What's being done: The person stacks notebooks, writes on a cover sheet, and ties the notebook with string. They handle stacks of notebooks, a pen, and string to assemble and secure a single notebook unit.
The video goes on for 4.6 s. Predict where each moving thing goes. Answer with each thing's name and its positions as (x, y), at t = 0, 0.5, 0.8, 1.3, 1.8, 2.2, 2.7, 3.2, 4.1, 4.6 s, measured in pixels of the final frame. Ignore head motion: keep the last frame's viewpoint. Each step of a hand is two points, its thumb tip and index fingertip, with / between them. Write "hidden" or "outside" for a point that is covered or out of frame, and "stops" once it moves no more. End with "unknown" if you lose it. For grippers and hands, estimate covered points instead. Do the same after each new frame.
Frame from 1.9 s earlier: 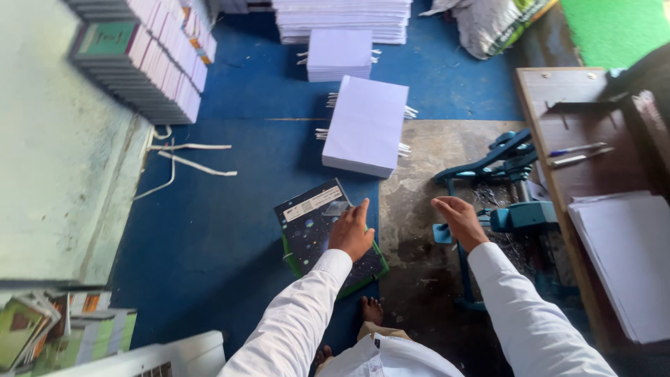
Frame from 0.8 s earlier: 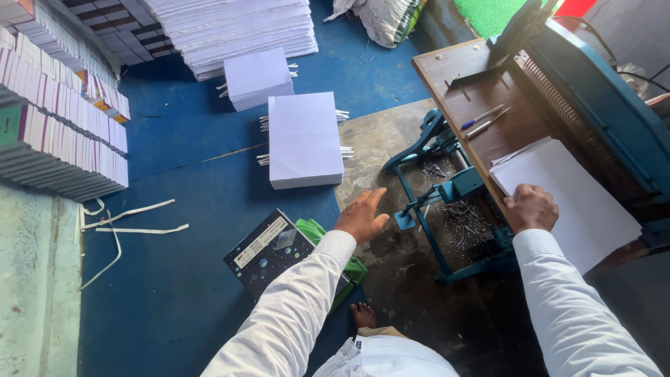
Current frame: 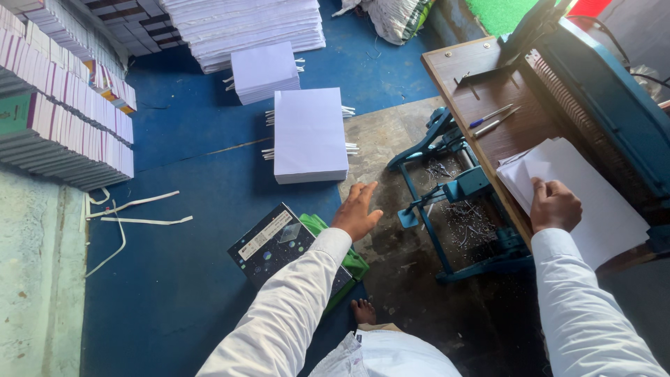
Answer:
white lined paper sheet: (578, 201) (545, 183) (470, 174) (347, 201) (270, 238) (272, 266) (282, 273) (280, 276) (280, 269) (281, 271)
left hand: (380, 213)/(373, 181) (382, 212)/(376, 190) (372, 197)/(367, 194) (316, 202)/(316, 202) (270, 284)/(272, 283) (279, 312)/(282, 311) (281, 329)/(276, 342) (289, 294)/(280, 280) (301, 293)/(283, 259) (302, 294)/(284, 259)
right hand: (537, 181)/(542, 188) (517, 180)/(517, 187) (445, 185)/(445, 188) (342, 236)/(331, 233) (318, 266)/(306, 265) (323, 276)/(310, 276) (335, 276)/(323, 277) (342, 263)/(326, 261) (456, 138)/(468, 131) (447, 132)/(467, 125)

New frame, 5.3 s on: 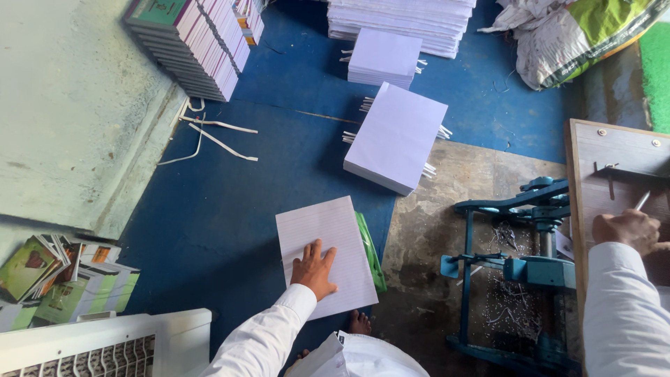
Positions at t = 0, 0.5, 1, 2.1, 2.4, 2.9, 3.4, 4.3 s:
white lined paper sheet: (326, 256) (324, 261) (311, 265) stops
blue-capped ballpoint pen: hidden hidden (354, 232) (315, 256) (312, 253) (306, 252) (306, 259) (309, 264)
white pen with black cap: (641, 202) (604, 248) stops
left hand: (336, 290)/(334, 247) (337, 253)/(328, 226) (323, 237)/(326, 223) (288, 263)/(294, 242) (289, 264)/(296, 241) (289, 263)/(293, 245) stops
right hand: (614, 218)/(631, 221) (490, 203)/(487, 199) (369, 235)/(367, 226) (305, 248)/(308, 243) (303, 244)/(306, 240) (298, 245)/(302, 241) (299, 250)/(302, 245) (302, 255)/(305, 250)

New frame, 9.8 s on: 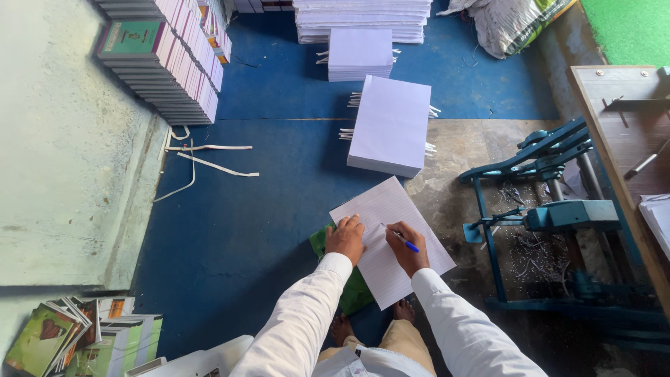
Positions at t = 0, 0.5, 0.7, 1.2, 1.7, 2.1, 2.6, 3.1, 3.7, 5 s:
blue-capped ballpoint pen: (401, 238) (408, 228) (406, 226) (405, 224) (406, 222) (409, 221) (410, 219) (410, 238) (397, 249) (415, 238)
right hand: (387, 233)/(388, 229) (395, 222)/(393, 219) (392, 221)/(393, 216) (391, 221)/(393, 218) (393, 218)/(395, 214) (395, 218)/(398, 216) (397, 212)/(398, 211) (395, 231)/(396, 230) (380, 245)/(382, 241) (400, 232)/(400, 227)

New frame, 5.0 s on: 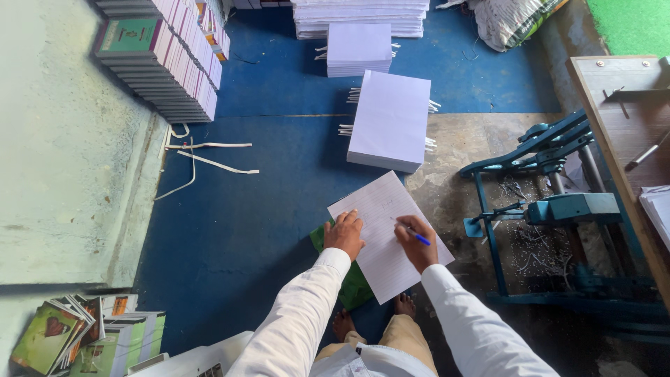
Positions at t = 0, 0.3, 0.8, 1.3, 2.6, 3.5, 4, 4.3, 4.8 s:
white lined paper sheet: (389, 238) (389, 238) (389, 237) (390, 237) (389, 237) (373, 234) stops
blue-capped ballpoint pen: (412, 232) (409, 224) (411, 224) (413, 227) (435, 231) (507, 187) (628, 165) (655, 162) outside
left hand: (363, 243)/(360, 225) (362, 243)/(360, 225) (363, 242)/(360, 225) (363, 243)/(361, 224) (379, 248)/(370, 231) (410, 213)/(409, 200) (438, 199)/(435, 186) (451, 195)/(447, 183) (439, 194)/(435, 183)
right hand: (398, 227)/(398, 222) (394, 221)/(393, 215) (397, 220)/(396, 215) (400, 221)/(398, 215) (415, 231)/(417, 225) (484, 202)/(487, 190) (598, 175)/(609, 167) (620, 168)/(624, 175) (634, 165)/(637, 172)

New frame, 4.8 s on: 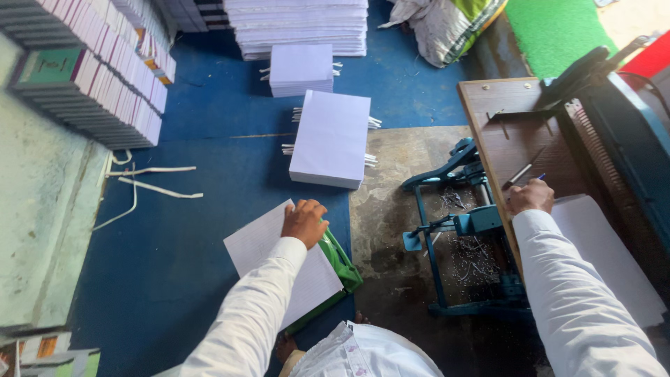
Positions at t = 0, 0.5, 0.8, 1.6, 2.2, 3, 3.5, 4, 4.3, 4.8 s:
white lined paper sheet: (283, 264) (283, 264) (283, 264) (285, 253) (289, 251) (285, 261) (282, 253) stops
left hand: (326, 223)/(323, 213) (276, 222)/(272, 214) (249, 225)/(243, 216) (257, 252)/(246, 259) (261, 254)/(262, 257) (243, 225)/(230, 217) (275, 197)/(266, 199) (274, 182)/(277, 204) (281, 183)/(287, 200) (283, 184)/(284, 200)
right hand: (514, 188)/(519, 194) (507, 188)/(512, 195) (514, 179)/(528, 179) (308, 238)/(326, 219) (307, 238)/(321, 230) (341, 240)/(354, 246) (360, 265)/(335, 277) (357, 264)/(324, 266) (360, 266)/(326, 265) (359, 263)/(326, 260)

